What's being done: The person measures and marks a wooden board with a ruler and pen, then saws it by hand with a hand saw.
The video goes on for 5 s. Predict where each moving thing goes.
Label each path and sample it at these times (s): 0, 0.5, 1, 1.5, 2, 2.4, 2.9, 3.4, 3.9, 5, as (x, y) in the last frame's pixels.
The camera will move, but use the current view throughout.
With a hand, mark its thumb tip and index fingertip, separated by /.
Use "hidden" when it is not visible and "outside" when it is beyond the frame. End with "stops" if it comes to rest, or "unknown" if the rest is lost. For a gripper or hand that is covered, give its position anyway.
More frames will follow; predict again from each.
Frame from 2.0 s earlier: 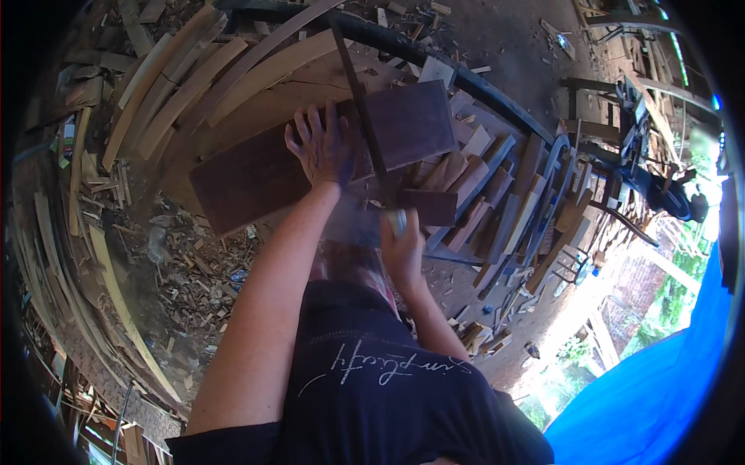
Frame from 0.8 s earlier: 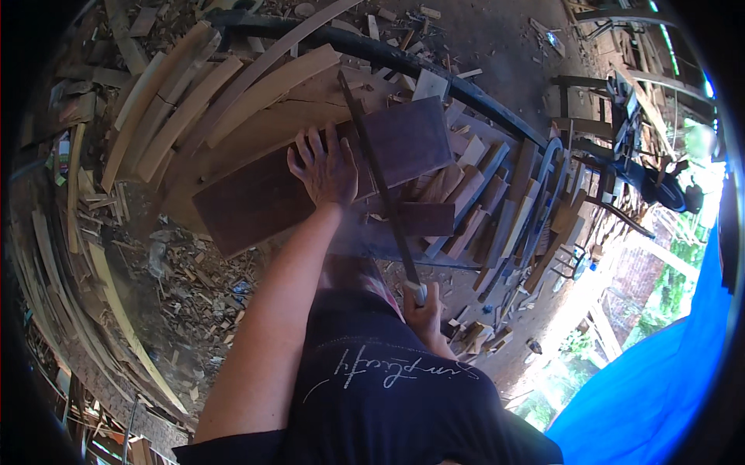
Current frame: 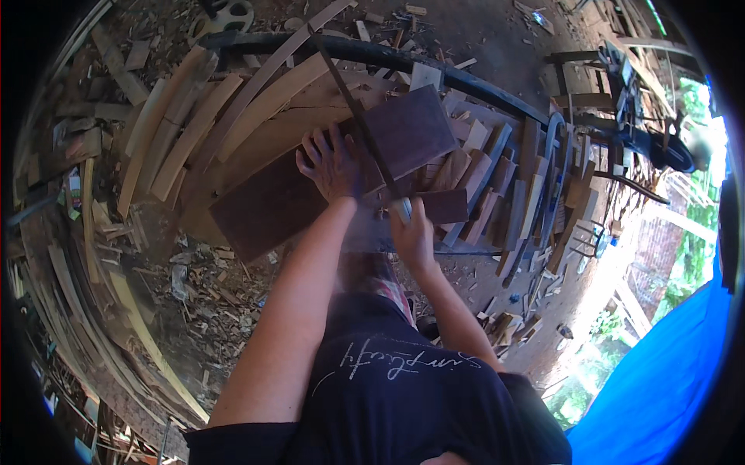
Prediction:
hand saw with long dark blade: (365, 130) (366, 146) (365, 130) (397, 158) (379, 161) (363, 146) (353, 132) (356, 138) (355, 146) (363, 144)
right hand: (396, 218)/(409, 216) (395, 230)/(408, 229) (392, 209)/(403, 207) (419, 246)/(430, 242) (408, 237)/(419, 232) (397, 227)/(408, 223) (391, 217)/(400, 213) (392, 221)/(402, 218) (401, 235)/(409, 233) (402, 226)/(412, 224)

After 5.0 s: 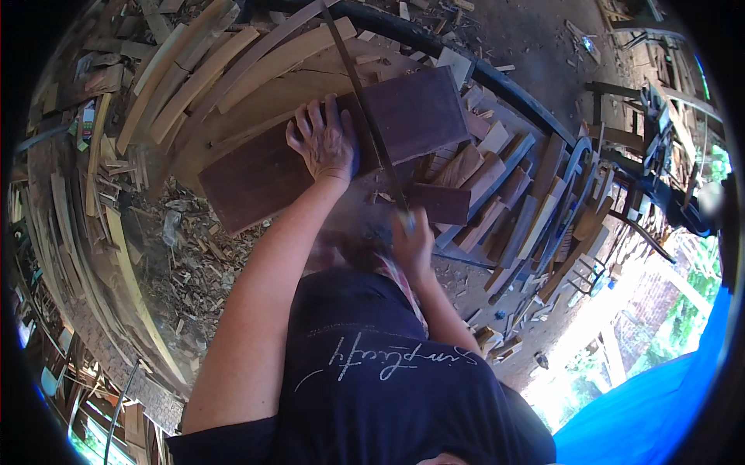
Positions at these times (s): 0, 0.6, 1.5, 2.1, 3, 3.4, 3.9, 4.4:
hand saw with long dark blade: (370, 122) (369, 120) (446, 193) (460, 160) (385, 161) (375, 157) (382, 178) (383, 188)
left hand: (344, 115)/(329, 98) (346, 114)/(330, 97) (350, 114)/(333, 95) (389, 235)/(393, 218) (347, 99)/(339, 98) (347, 100)/(336, 106) stops
right hand: (394, 215)/(405, 216) (394, 214)/(405, 216) (435, 285)/(443, 282) (439, 251)/(447, 253) (398, 259)/(414, 262) (393, 251)/(407, 254) (395, 258)/(411, 257) (392, 255)/(408, 251)

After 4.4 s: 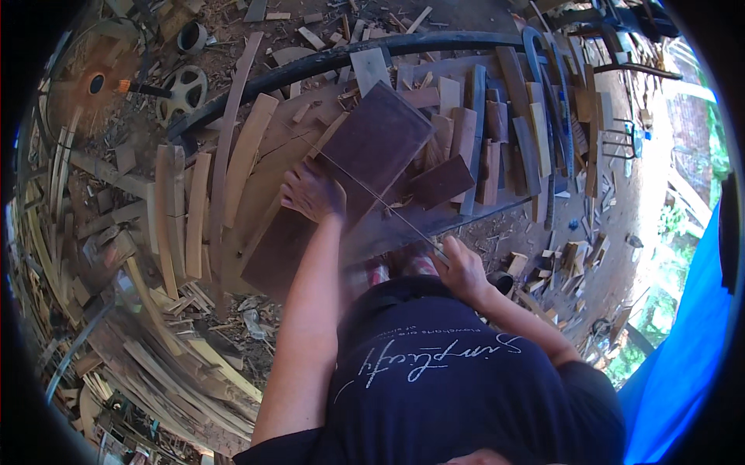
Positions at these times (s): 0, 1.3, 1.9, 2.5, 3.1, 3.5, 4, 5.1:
hand saw with long dark blade: (384, 203) (368, 198) (340, 170) (341, 179) (364, 199) (373, 203) (372, 197) (333, 144)
right hand: (426, 252)/(436, 240) (429, 262)/(437, 252) (391, 232)/(398, 218) (398, 241)/(405, 227) (422, 263)/(428, 251) (415, 253)/(422, 243) (417, 251)/(429, 246) (400, 218)/(408, 212)

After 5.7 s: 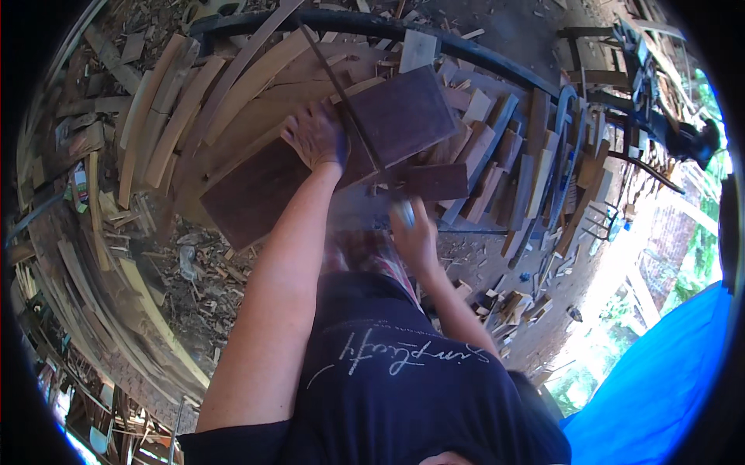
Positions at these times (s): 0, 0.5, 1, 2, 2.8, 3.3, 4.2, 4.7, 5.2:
hand saw with long dark blade: (356, 122) (369, 145) (385, 171) (370, 127) (384, 159) (369, 123) (368, 117) (365, 111) (374, 133)
right hand: (399, 224)/(409, 223) (402, 237)/(412, 236) (409, 252)/(419, 254) (397, 217)/(405, 217) (406, 241)/(414, 242) (398, 215)/(406, 215) (396, 211)/(405, 210) (391, 206)/(402, 206) (400, 228)/(409, 226)

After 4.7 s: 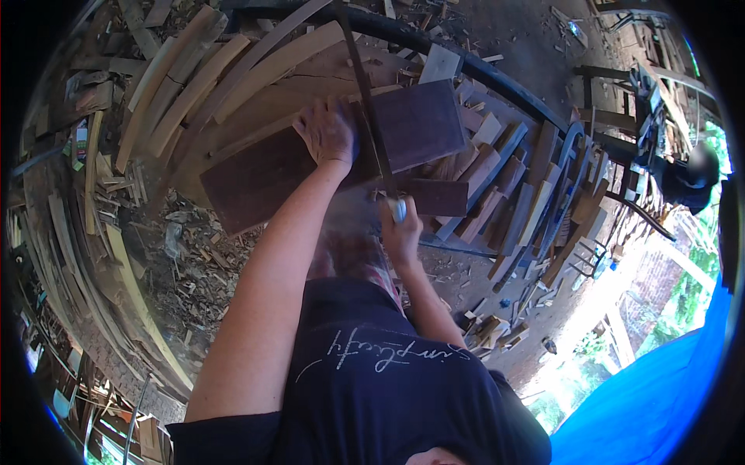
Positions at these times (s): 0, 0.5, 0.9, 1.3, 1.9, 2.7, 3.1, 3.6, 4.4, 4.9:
hand saw with long dark blade: (371, 116) (377, 139) (445, 249) (475, 207) (428, 178) (417, 172) (428, 164) (433, 156) (430, 162) (419, 154)
left hand: (341, 101)/(334, 105) (342, 95)/(334, 101) (362, 111)/(346, 92) (387, 244)/(391, 235) (214, 174)/(214, 168) (212, 184)/(224, 179) (229, 220)/(238, 212) (231, 195)/(233, 184) (228, 185)/(233, 183) (220, 181)/(215, 183)
right hand: (385, 213)/(395, 215) (391, 236)/(400, 235) (431, 335)/(436, 333) (437, 297)/(438, 298) (417, 269)/(420, 270) (411, 258)/(414, 258) (424, 254)/(428, 254) (429, 250)/(438, 246) (426, 251)/(433, 252) (429, 243)/(434, 246)

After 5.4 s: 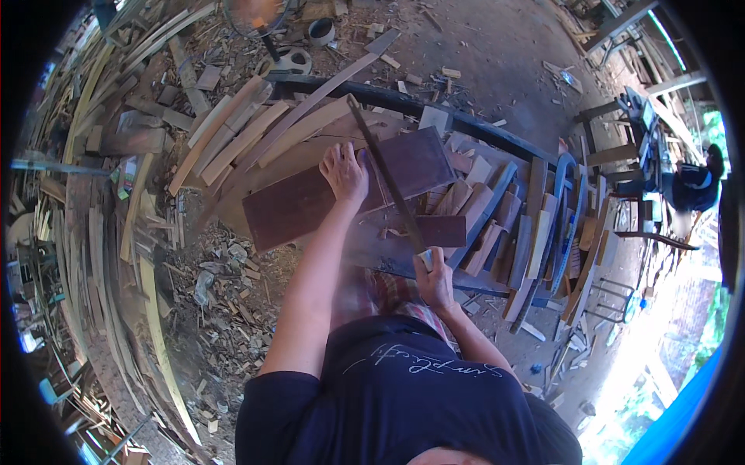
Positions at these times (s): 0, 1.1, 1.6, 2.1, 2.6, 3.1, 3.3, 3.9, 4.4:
hand saw with long dark blade: (390, 184) (377, 167) (379, 153) (379, 151) (378, 156) (379, 162) (393, 215) (382, 181) (376, 170)
right hand: (417, 260)/(428, 252) (397, 239)/(409, 236) (395, 232)/(408, 230) (394, 229)/(408, 228) (396, 237)/(409, 236) (396, 235)/(409, 235) (411, 296)/(424, 298) (403, 257)/(416, 256) (398, 247)/(410, 247)

